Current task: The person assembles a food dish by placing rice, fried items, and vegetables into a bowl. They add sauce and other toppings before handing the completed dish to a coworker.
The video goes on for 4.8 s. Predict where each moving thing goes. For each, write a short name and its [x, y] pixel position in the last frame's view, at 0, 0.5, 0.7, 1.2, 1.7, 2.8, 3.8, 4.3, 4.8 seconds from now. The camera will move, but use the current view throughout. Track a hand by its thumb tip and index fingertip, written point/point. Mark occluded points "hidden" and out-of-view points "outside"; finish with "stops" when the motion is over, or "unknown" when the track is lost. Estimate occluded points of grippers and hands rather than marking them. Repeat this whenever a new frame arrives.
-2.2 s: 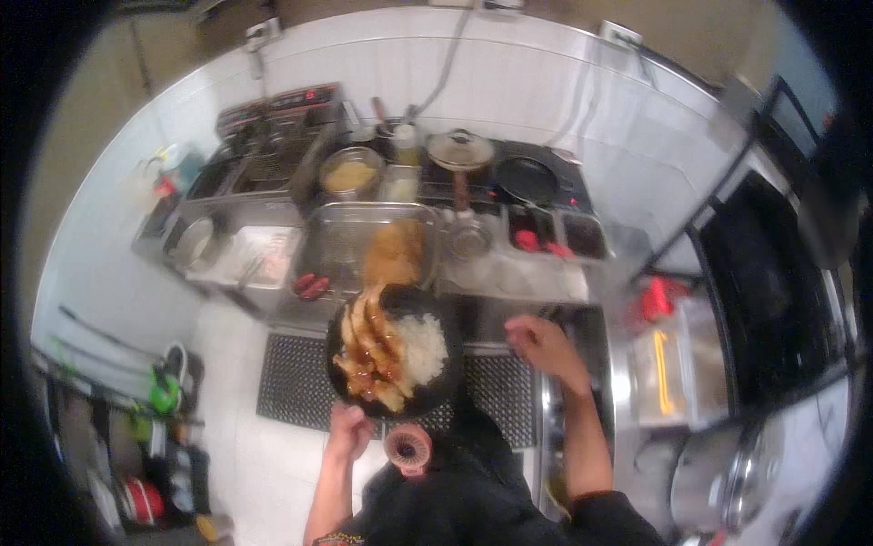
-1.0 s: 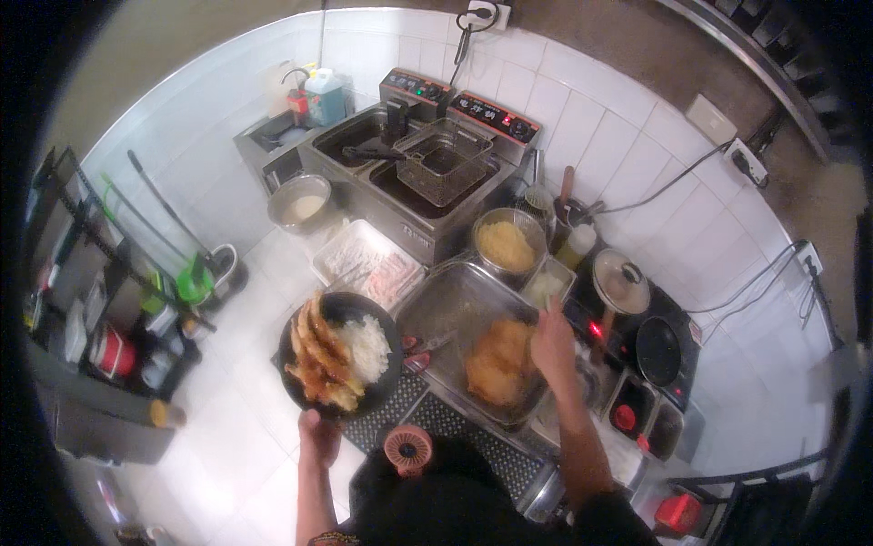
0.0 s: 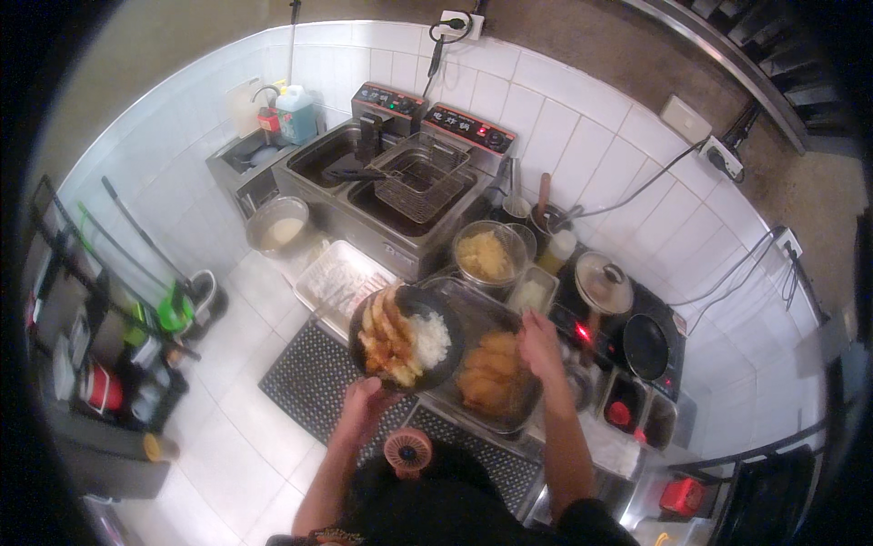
black bowl of rice and tempura: [405, 339] [438, 323] [456, 312] [482, 305] [492, 321] [467, 336] [393, 492] outside hidden
metal strainer tongs: [516, 280] [530, 282] [546, 293] [545, 333] [554, 323] [551, 289] [441, 386] hidden hidden
golden tempura fritter: [488, 255] [495, 252] [499, 255] [495, 288] [503, 284] [451, 331] [376, 491] outside hidden
left hand: [375, 380]/[391, 366] [412, 356]/[422, 348] [426, 341]/[436, 336] [458, 331]/[468, 329] [461, 344]/[469, 338] [436, 370]/[439, 362] outside/[373, 513] outside outside
right hand: [525, 315]/[524, 308] [550, 316]/[542, 311] [571, 342]/[561, 328] [568, 400]/[572, 369] [575, 391]/[580, 360] [571, 335]/[559, 333] [465, 385]/[453, 376] [384, 519]/[377, 511] outside

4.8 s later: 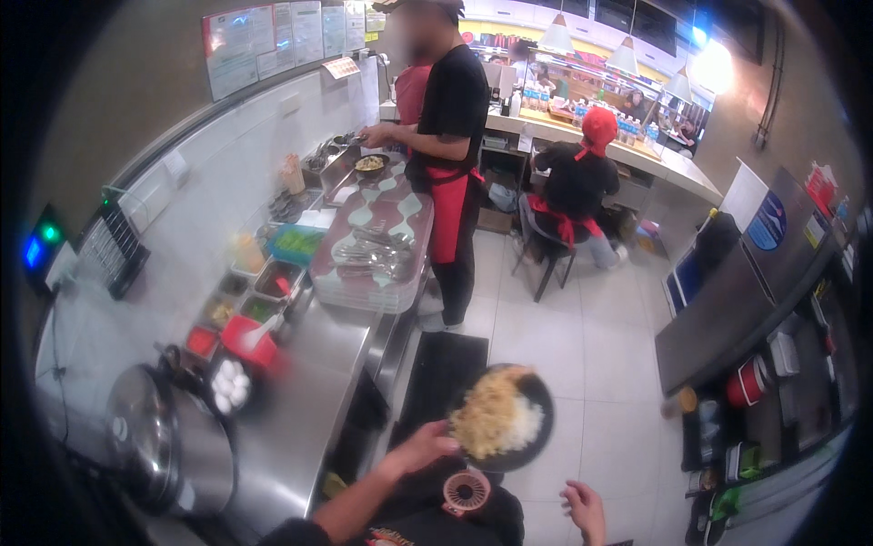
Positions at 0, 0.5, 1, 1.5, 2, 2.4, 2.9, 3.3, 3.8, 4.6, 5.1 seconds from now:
black bowl of rice and tempura: [501, 416] [401, 334] [348, 332] [319, 342] [311, 357] [315, 352] [321, 357] [320, 355] [319, 354] [314, 348] [314, 346]
golden tempura fritter: [487, 412] [394, 329] [342, 330] [310, 344] [304, 360] [310, 354] [315, 359] [314, 356] [313, 357] stops
small dark metal tongs: hidden hidden hidden hidden [306, 233] [306, 233] [299, 227] [308, 230] [310, 226] [287, 197] [268, 195]
bunch of green lettuce: hidden hidden hidden hidden hidden hidden hidden hidden [311, 249] [283, 223] [263, 228]
left hand: [456, 442]/[466, 427] [380, 374]/[386, 357] [341, 380]/[350, 366] [323, 385]/[317, 372] [332, 397]/[321, 393] [340, 385]/[333, 383] [345, 383]/[341, 383] [344, 381]/[338, 384] [344, 380]/[339, 384] [341, 370]/[335, 373] [341, 369]/[336, 371]
right hand: [569, 490]/[568, 484] [513, 368]/[512, 364] [452, 329]/[446, 324] [399, 292]/[390, 299] [351, 257]/[343, 265] [310, 241]/[309, 239] [318, 224]/[320, 225] [319, 230]/[318, 229] [324, 230]/[326, 230] [311, 198]/[308, 198] [300, 196]/[294, 194]

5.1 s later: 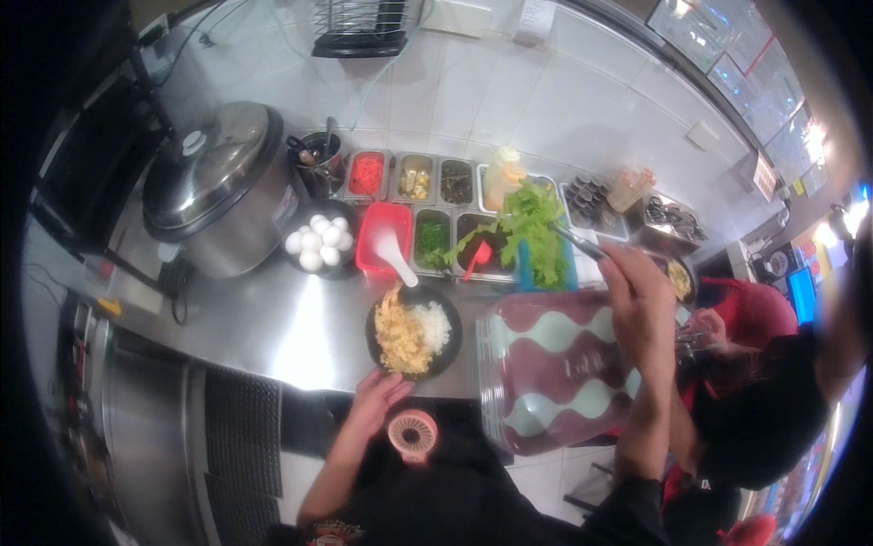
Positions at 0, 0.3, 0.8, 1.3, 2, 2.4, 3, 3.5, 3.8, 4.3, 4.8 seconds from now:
small dark metal tongs: [578, 242] [531, 288] [470, 328] [453, 336] [462, 333] [455, 342] [487, 332] [484, 329] [481, 321] [471, 314] [459, 321]
bunch of green lettuce: [527, 221] [491, 265] [445, 311] [436, 323] [434, 327] [430, 327] [434, 322] [434, 322] [434, 322] [432, 321] [427, 320]
right hand: [609, 264]/[607, 247] [576, 305]/[571, 288] [499, 337]/[498, 329] [472, 344]/[478, 339] [490, 344]/[491, 329] [477, 346]/[480, 338] [476, 347]/[477, 340] [465, 349]/[466, 334] [466, 334]/[468, 323] [489, 333]/[491, 322] [479, 334]/[481, 322]

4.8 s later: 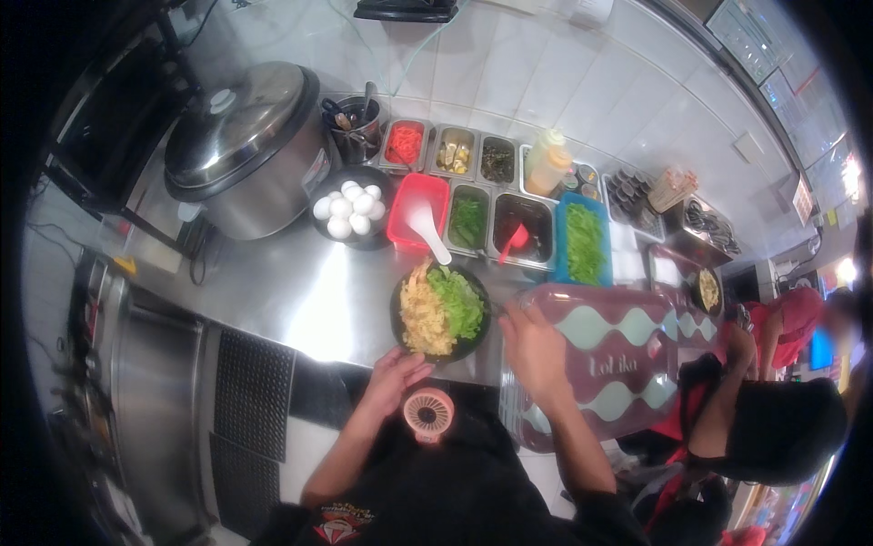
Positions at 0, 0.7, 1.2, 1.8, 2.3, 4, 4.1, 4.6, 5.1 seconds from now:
small dark metal tongs: [494, 308] [510, 322] [501, 314] [587, 260] hidden [586, 264] stops
bunch of green lettuce: [458, 303] [477, 333] stops
orange sauce squeeze bottle: [550, 169] [550, 169] [550, 169] [550, 169] [553, 169] [547, 317] [546, 317] [546, 317] [549, 338]
left hand: [419, 356]/[420, 347] [420, 356]/[421, 348] [420, 355]/[420, 346] [419, 354]/[418, 352] [400, 376]/[400, 373] [380, 344]/[375, 315] [381, 345]/[377, 316] [383, 348]/[380, 320] [384, 351]/[382, 322]
right hand: [509, 322]/[512, 310] [530, 334]/[532, 323] [524, 326]/[525, 316] [586, 259]/[598, 257] [538, 179]/[569, 167] [535, 341]/[515, 306] [534, 342]/[515, 307] [539, 336]/[514, 298] [545, 350]/[517, 320]

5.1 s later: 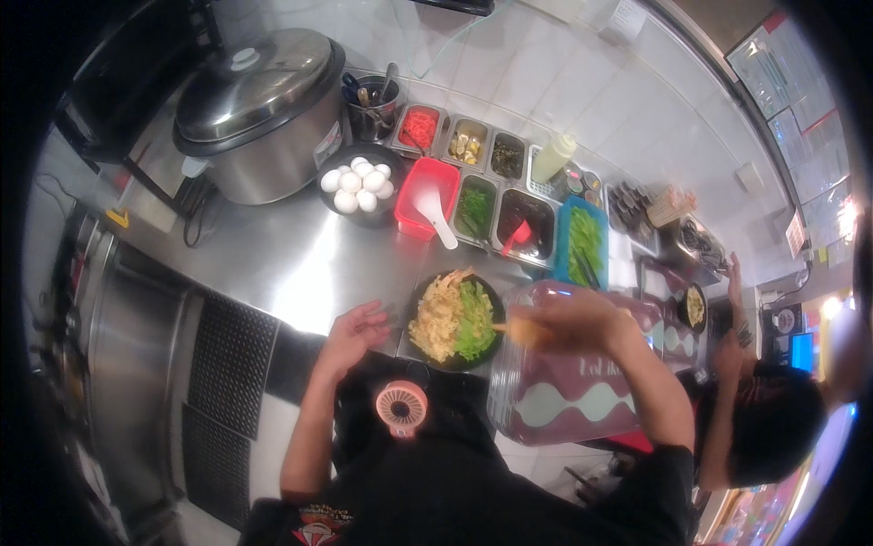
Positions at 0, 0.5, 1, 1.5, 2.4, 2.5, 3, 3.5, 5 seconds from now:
orange sauce squeeze bottle: [548, 332] [555, 337] [552, 352] [596, 309] [557, 172] stops
metal-topped seasoning shaker: [591, 182] [591, 182] [591, 182] [591, 182] [591, 182] [591, 182] [583, 177] [593, 164] [525, 310]
left hand: [377, 332]/[378, 302] [377, 327]/[377, 300] [378, 327]/[378, 299] [376, 321]/[375, 297] [347, 358]/[345, 337] [349, 361]/[347, 342] [332, 374]/[338, 384] [373, 409]/[376, 405] [356, 370]/[363, 367]
right hand: [541, 344]/[518, 312] [544, 351]/[520, 319] [543, 368]/[523, 327] [586, 325]/[589, 256] [573, 183]/[586, 165] [595, 188]/[602, 174] [570, 178]/[581, 176] [580, 166]/[600, 162] [515, 327]/[539, 282]

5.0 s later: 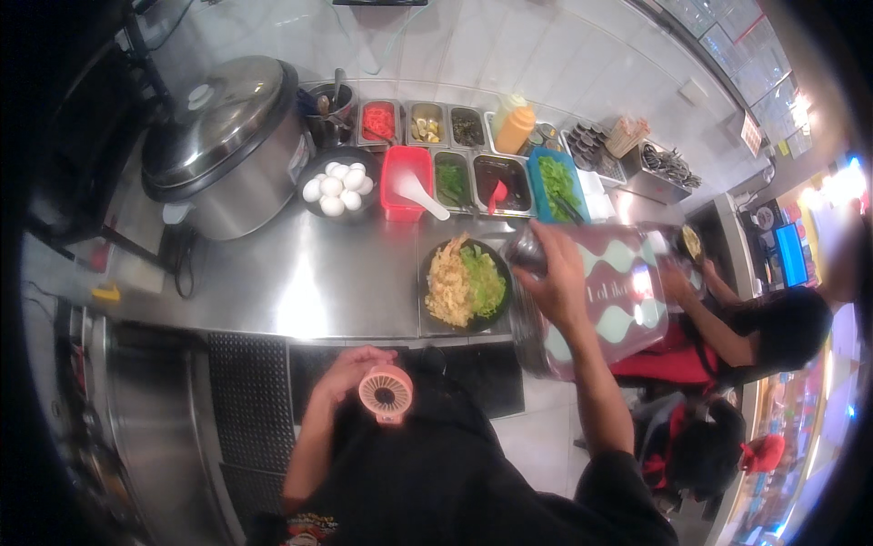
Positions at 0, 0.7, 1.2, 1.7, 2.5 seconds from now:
metal-topped seasoning shaker: [529, 251] [496, 260] [503, 256] [528, 254] [582, 125]
left hand: [384, 363]/[389, 359] [391, 363]/[395, 359] [394, 361]/[400, 358] [392, 359]/[399, 355] [388, 375]/[401, 371]
right hand: [523, 272]/[533, 224] [498, 280]/[499, 229] [501, 288]/[505, 235] [522, 284]/[528, 234] [563, 132]/[590, 119]

